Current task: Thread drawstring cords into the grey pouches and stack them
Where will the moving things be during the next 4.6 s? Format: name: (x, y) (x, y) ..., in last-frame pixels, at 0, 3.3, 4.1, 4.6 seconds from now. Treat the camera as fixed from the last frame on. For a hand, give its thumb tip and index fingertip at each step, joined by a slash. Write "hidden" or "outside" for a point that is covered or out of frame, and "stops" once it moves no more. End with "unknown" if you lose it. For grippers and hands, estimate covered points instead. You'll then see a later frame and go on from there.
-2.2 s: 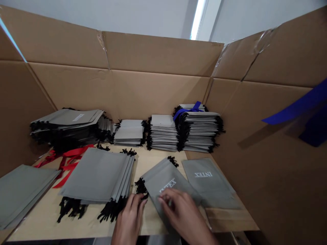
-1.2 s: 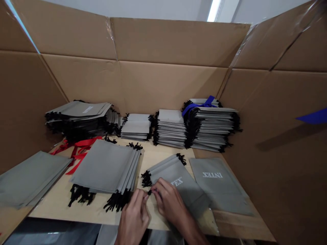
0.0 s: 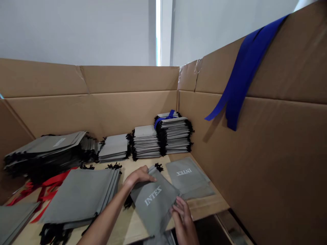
small stack of grey INTEX pouches: (154, 199) (95, 185) (99, 192) (97, 192)
left hand: (155, 179)/(149, 174) (70, 176)/(73, 176) (78, 179)/(86, 181) (77, 179)/(85, 187)
right hand: (175, 204)/(176, 197) (95, 180)/(97, 176) (103, 183)/(115, 170) (105, 183)/(117, 169)

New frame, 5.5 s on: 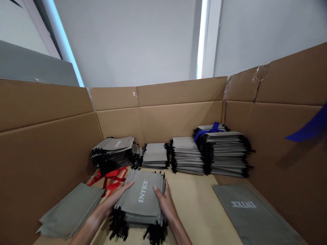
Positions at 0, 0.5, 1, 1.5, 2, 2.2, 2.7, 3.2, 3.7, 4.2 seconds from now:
small stack of grey INTEX pouches: (142, 193) (141, 192) (140, 189) (138, 186) stops
left hand: (132, 181)/(137, 182) (133, 178)/(135, 180) (135, 165)/(132, 159) (153, 155)/(153, 153) unknown

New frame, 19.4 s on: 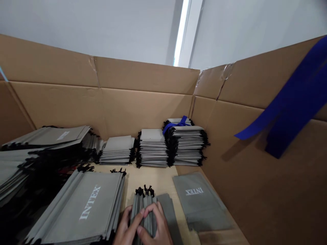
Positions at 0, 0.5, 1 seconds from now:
left hand: (143, 227)/(139, 214) (135, 209)/(136, 206) (141, 211)/(139, 205)
right hand: (141, 226)/(143, 219) (158, 218)/(152, 213) (147, 229)/(152, 218)

